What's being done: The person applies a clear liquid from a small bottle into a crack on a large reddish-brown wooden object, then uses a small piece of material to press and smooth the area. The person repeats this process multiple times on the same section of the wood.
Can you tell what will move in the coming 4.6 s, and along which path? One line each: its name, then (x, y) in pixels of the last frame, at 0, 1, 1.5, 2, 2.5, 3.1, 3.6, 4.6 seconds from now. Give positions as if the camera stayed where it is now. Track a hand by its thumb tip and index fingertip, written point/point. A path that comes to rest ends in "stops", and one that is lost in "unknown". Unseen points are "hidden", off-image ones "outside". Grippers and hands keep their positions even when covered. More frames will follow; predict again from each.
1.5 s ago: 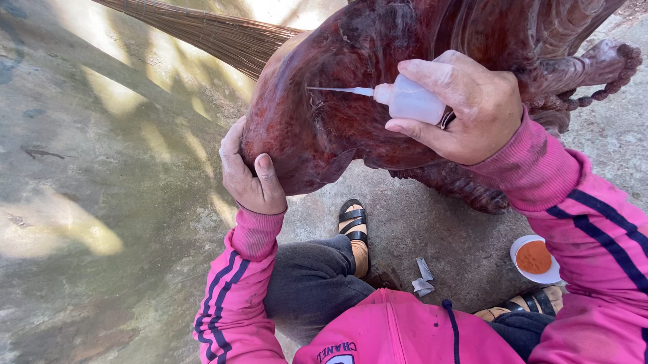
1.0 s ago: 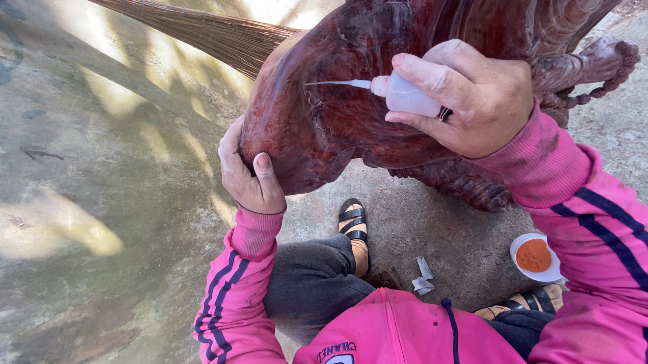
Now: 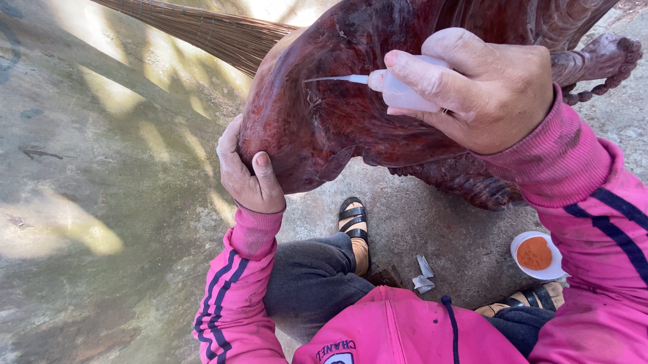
small translucent squeeze bottle with thin nozzle: (408, 88) (404, 86) (410, 82) (412, 99) (409, 99) (408, 103) (405, 105) (406, 110)
small folded piece of sandpaper: hidden (447, 102) (452, 98) (447, 118) (444, 119) (441, 122) (438, 123) (438, 127)
right hand: (385, 107)/(395, 66) (377, 112)/(408, 52) (386, 109)/(414, 50) (386, 123)/(414, 66) (384, 123)/(411, 68) (383, 126)/(409, 74) (382, 128)/(405, 75) (383, 130)/(407, 81)

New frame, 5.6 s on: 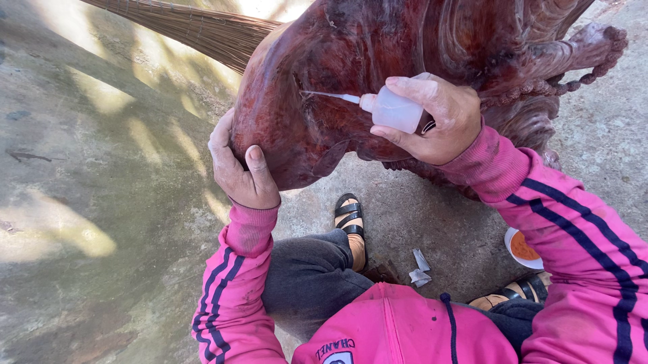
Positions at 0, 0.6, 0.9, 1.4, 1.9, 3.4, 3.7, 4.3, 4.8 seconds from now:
small translucent squeeze bottle with thin nozzle: (395, 109) (396, 113) (402, 113) (585, 160) (590, 212) (583, 221) stops
small folded piece of sandpaper: (427, 125) (426, 129) (433, 128) (596, 215) hidden (330, 126) (309, 112) (300, 92) (310, 122)
left hand: (255, 145)/(230, 111) (256, 145)/(231, 112) (257, 146)/(231, 113) (259, 149)/(225, 108) (327, 151)/(298, 107) (241, 97)/(235, 68) (252, 119)/(233, 86) (253, 123)/(231, 90) (259, 129)/(233, 94)
right hand: (373, 132)/(394, 80) (375, 135)/(394, 86) (383, 135)/(403, 87) (579, 180)/(593, 144) (571, 207)/(601, 207) (330, 117)/(332, 102) (310, 98)/(312, 95) (308, 85)/(313, 82) (308, 103)/(310, 99)

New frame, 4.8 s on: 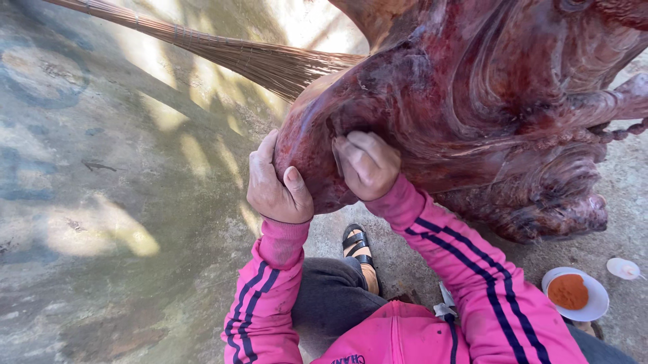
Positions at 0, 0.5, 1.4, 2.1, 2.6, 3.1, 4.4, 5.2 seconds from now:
small folded piece of sandpaper: (337, 155) (403, 188) (388, 181) (391, 200) (353, 146) stops
left hand: (292, 163)/(271, 130) (369, 210)/(371, 203) (365, 196)/(356, 178) (373, 199)/(373, 190) (290, 173)/(263, 144) (295, 173)/(272, 147) stops
right hand: (337, 137)/(339, 134) (383, 168)/(377, 168) (388, 183)/(387, 174) (382, 199)/(379, 189) (343, 138)/(349, 131) (338, 125)/(340, 120) stops

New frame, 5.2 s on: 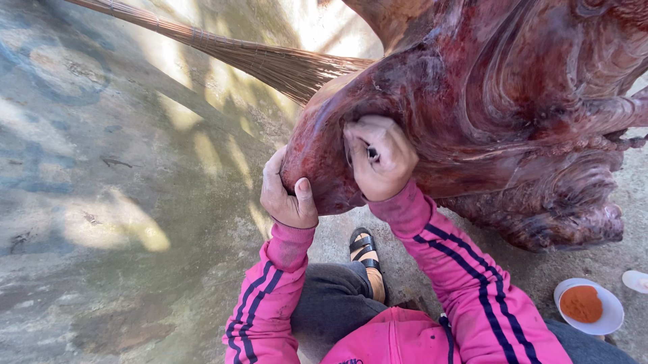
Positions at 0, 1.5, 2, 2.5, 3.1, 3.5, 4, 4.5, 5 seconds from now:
small folded piece of sandpaper: (367, 151) (366, 154) (367, 138) (365, 152) (367, 143) (381, 156) (375, 158) (372, 162) (369, 167)
right hand: (349, 134)/(356, 130) (343, 131)/(346, 125) (345, 126)/(352, 123) (346, 130)/(349, 125) (349, 126)/(352, 123) (366, 143)/(368, 138) (356, 147)/(359, 143) (357, 157)/(356, 150) (353, 158)/(356, 153)

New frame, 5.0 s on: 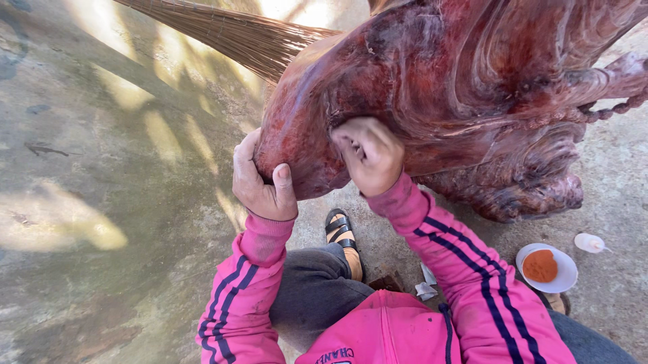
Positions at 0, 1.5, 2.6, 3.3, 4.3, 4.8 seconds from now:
small folded piece of sandpaper: (356, 150) (363, 168) (366, 161) hidden (454, 227) (417, 249)
left hand: (287, 162)/(260, 130) (285, 162)/(257, 129) (289, 162)/(262, 129) (289, 158)/(262, 126) (439, 226)/(436, 221) (408, 248)/(401, 239)
right hand: (339, 140)/(342, 135) (349, 154)/(356, 151) (344, 140)/(351, 139) (361, 163)/(337, 131) (447, 220)/(451, 203) outside

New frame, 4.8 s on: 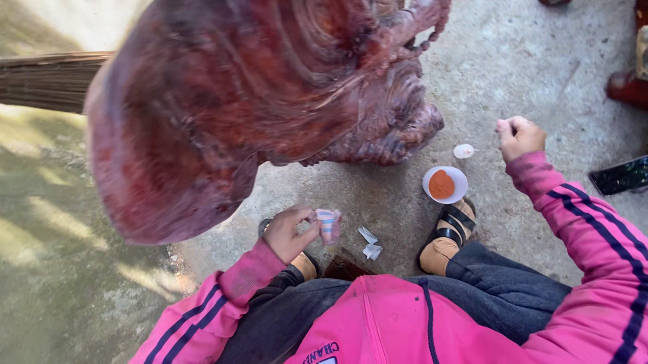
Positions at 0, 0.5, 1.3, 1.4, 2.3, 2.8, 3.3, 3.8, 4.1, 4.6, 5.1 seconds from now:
small translucent squeeze bottle with thin nozzle: (464, 151) (471, 147) (330, 124) (289, 127) (233, 119) (233, 120) (232, 119) (233, 122) (233, 124) (235, 122) (238, 122)
small folded piece of sandpaper: (328, 224) (327, 215) (323, 250) (324, 249) (309, 246) stops
left hand: (319, 228)/(311, 224) (321, 220)/(316, 215) (308, 254)/(306, 248) (309, 254)/(307, 247) (296, 252)/(295, 241) stops
right hand: (500, 119)/(502, 127) (455, 163)/(474, 133) (353, 144)/(339, 100) (314, 150)/(295, 103) (246, 144)/(236, 95) stops

